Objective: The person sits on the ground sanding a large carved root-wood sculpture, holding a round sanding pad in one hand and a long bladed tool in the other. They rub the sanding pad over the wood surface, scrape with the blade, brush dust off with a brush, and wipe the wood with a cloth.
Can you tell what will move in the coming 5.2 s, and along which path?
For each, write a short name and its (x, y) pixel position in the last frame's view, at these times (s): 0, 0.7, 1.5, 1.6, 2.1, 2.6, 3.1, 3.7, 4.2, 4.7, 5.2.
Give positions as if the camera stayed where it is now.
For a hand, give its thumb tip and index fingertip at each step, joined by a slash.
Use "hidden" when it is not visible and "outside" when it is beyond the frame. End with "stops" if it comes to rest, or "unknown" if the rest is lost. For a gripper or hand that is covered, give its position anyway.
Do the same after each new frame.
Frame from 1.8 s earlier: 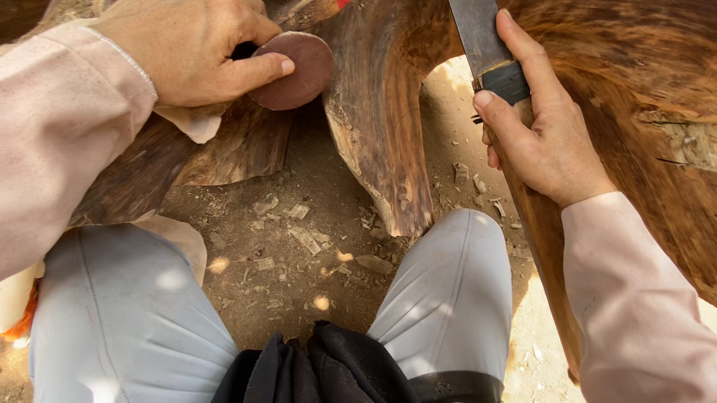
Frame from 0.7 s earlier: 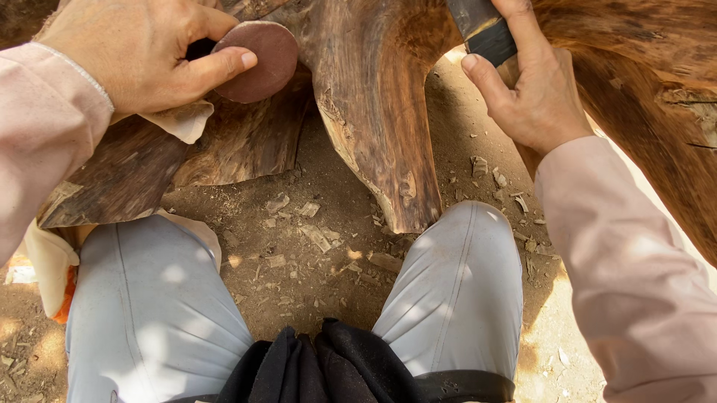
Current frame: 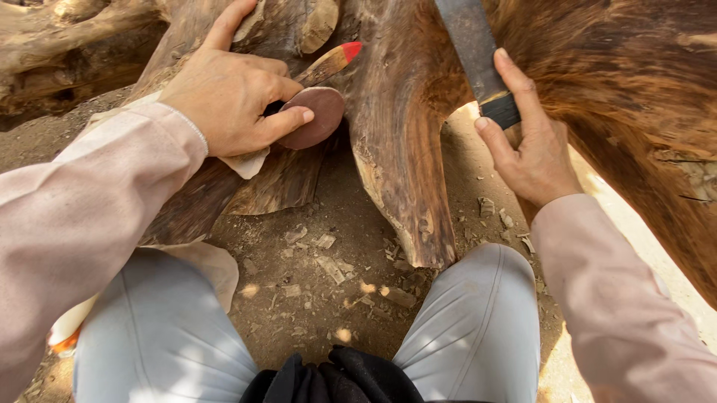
long blade with wooden handle: (500, 110) (503, 111) (482, 84) (477, 94) (511, 139) (516, 153) (508, 161) (512, 155) (518, 146) (530, 135) (521, 139)
left hand: (304, 115)/(291, 103) (306, 110)/(297, 94) (309, 112)/(303, 98) (308, 109)/(297, 97) (301, 110)/(288, 99) (302, 111)/(284, 95) (301, 110)/(285, 94) (304, 103)/(285, 89) (303, 108)/(282, 94) stops
right hand: (473, 121)/(498, 47) (481, 121)/(505, 42) (462, 107)/(489, 25) (459, 110)/(486, 31) (488, 149)/(516, 75) (491, 166)/(520, 96) (491, 162)/(512, 96) (490, 161)/(524, 90) (494, 160)/(528, 91) (503, 146)/(541, 68) (500, 156)/(535, 80)

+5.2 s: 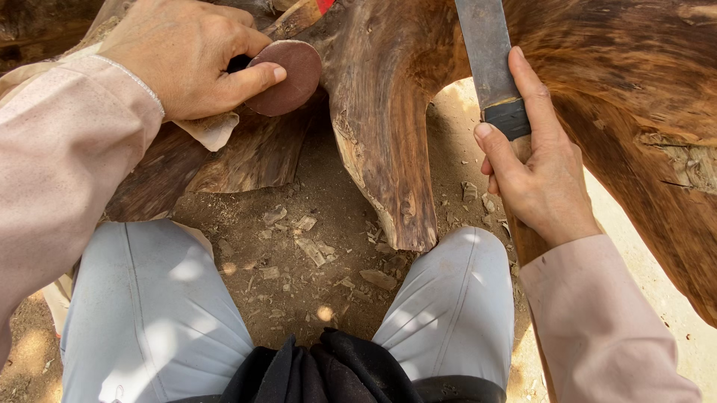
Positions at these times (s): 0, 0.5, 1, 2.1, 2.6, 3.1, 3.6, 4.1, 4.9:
long blade with wooden handle: (507, 120) (504, 117) (498, 105) (497, 83) (498, 81) (491, 72) (482, 57) (480, 46) (429, 70)
left hand: (276, 76)/(255, 60) (281, 76)/(266, 57) (277, 80)/(260, 69) (274, 80)/(264, 60) (269, 79)/(253, 65) (268, 81)/(257, 69) (281, 79)/(277, 62) (285, 77)/(276, 56) (294, 72)/(282, 55)
right hand: (486, 138)/(526, 58) (478, 130)/(512, 46) (475, 122)/(507, 39) (475, 99)/(497, 15) (478, 102)/(499, 20) (469, 91)/(490, 6) (457, 70)/outside (447, 57)/outside (441, 54)/(435, 5)

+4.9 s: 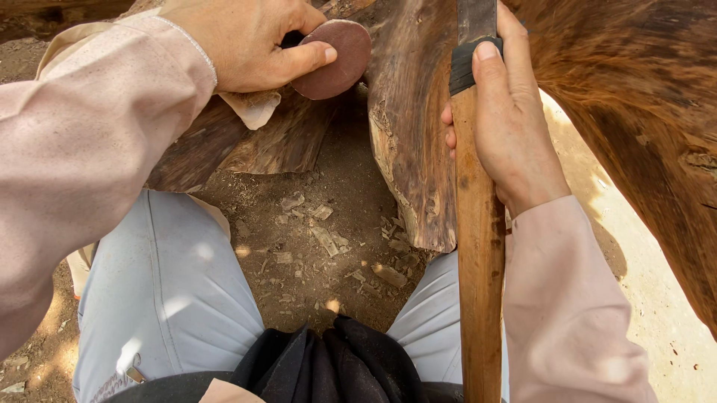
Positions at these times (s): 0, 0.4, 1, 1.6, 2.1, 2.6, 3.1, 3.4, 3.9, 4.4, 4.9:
long blade with wooden handle: (470, 67) (460, 60) (471, 66) (484, 140) (475, 112) (475, 111) (482, 77) (494, 98) (496, 79) (469, 107) (466, 111)
round reddish sanding pad: (330, 59) (336, 63) (338, 61) (328, 60) (326, 60) (324, 63) (314, 61) (319, 58) (306, 60) (318, 60) (324, 62)
left hand: (332, 58)/(321, 40) (330, 61)/(321, 44) (333, 58)/(326, 40) (327, 56)/(311, 34) (322, 58)/(305, 38) (321, 61)/(296, 45) (311, 58)/(295, 40) (316, 58)/(301, 39) (296, 55)/(262, 45) (317, 59)/(304, 43) (323, 59)/(311, 37)
right hand: (486, 51)/outside (469, 39)/outside (481, 38)/outside (503, 105)/(459, 96) (504, 88)/(460, 88) (497, 89)/(458, 84) (505, 54)/(463, 56) (519, 76)/(480, 71) (521, 43)/(490, 72) (494, 95)/(465, 84) (482, 87)/(453, 81)

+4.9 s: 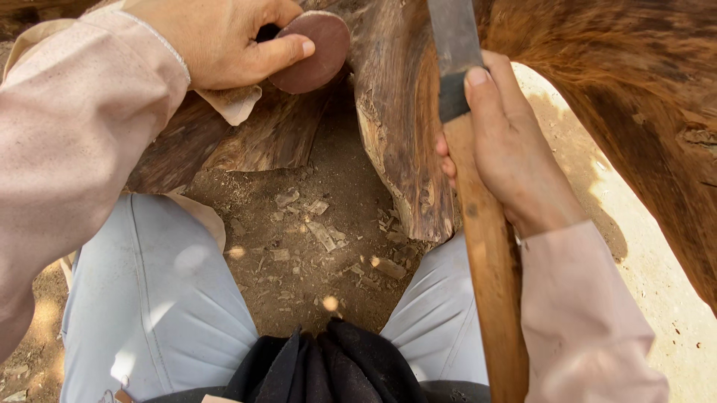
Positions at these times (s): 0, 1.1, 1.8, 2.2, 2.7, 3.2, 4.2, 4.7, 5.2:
long blade with wooden handle: (456, 96) (447, 95) (449, 101) (474, 128) (471, 134) (469, 125) (463, 125) (472, 130) (463, 131)
round reddish sanding pad: (308, 52) (309, 66) (316, 76) (323, 72) (326, 72) (326, 69) stops
left hand: (306, 48)/(293, 26) (306, 58)/(295, 46) (316, 72)/(304, 63) (322, 65)/(309, 58) (322, 66)/(313, 59) (326, 61)/(312, 57) (325, 64)/(316, 56) (325, 61)/(319, 51) (329, 58)/(322, 51)
right hand: (471, 70)/(442, 65) (465, 76)/(430, 72) (475, 84)/(443, 78) (488, 110)/(461, 111) (471, 111)/(456, 116) (474, 107)/(458, 109) (468, 108)/(446, 115) (475, 110)/(457, 117) (463, 114)/(453, 121)

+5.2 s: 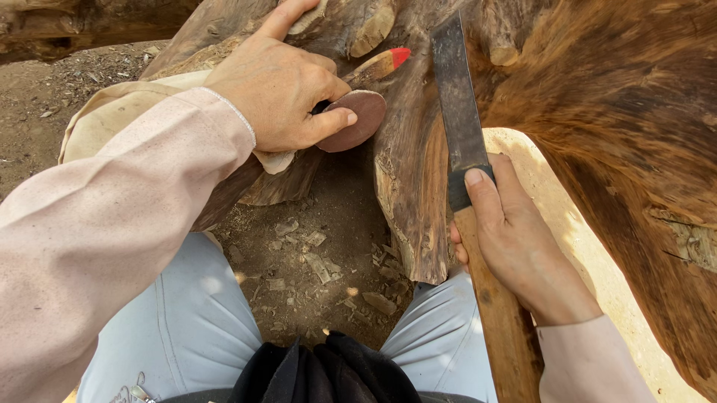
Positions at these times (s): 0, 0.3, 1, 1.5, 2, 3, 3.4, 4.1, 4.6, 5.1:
long blade with wooden handle: (465, 188) (457, 189) (473, 188) (472, 184) (477, 190) (471, 189) (461, 177) (453, 197) (450, 206) (454, 203)
left hand: (352, 115)/(343, 105) (347, 117)/(332, 109) (346, 116)/(337, 106) (351, 118)/(340, 110) (352, 120)/(342, 109) (352, 117)/(339, 107) (350, 111)/(341, 98) (342, 111)/(338, 90) stops
right hand: (467, 175)/(455, 178) (469, 167)/(435, 177) (471, 172)/(453, 178) (475, 171)/(462, 174) (481, 172)/(462, 172) (483, 170)/(459, 171) (467, 161)/(452, 161) (457, 183)/(447, 171) (451, 193)/(441, 184) (455, 184)/(438, 183)

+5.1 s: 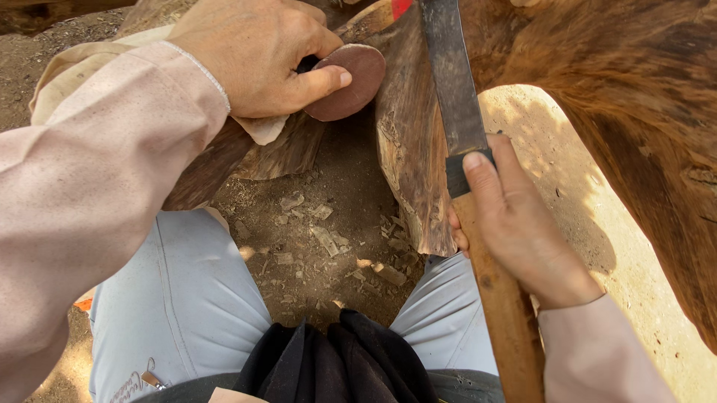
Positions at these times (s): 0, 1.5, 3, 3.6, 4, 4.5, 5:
long blade with wooden handle: (465, 172) (454, 156) (455, 168) (438, 162) (455, 161) (445, 159) (444, 157)
round reddish sanding pad: (345, 83) (336, 82) (330, 86) (332, 85) (335, 80) (329, 81) (325, 80)
left hand: (336, 79)/(330, 53) (337, 81)/(332, 56) (326, 84)/(315, 61) (329, 82)/(322, 57) (331, 79)/(326, 52) (326, 80)/(318, 53) (318, 76)/(316, 51)
right hand: (466, 151)/(447, 151) (459, 143)/(441, 137) (446, 167)/(443, 157) (437, 150)/(430, 146) (454, 150)/(442, 137) (445, 144)/(437, 134) (431, 143)/(433, 130)

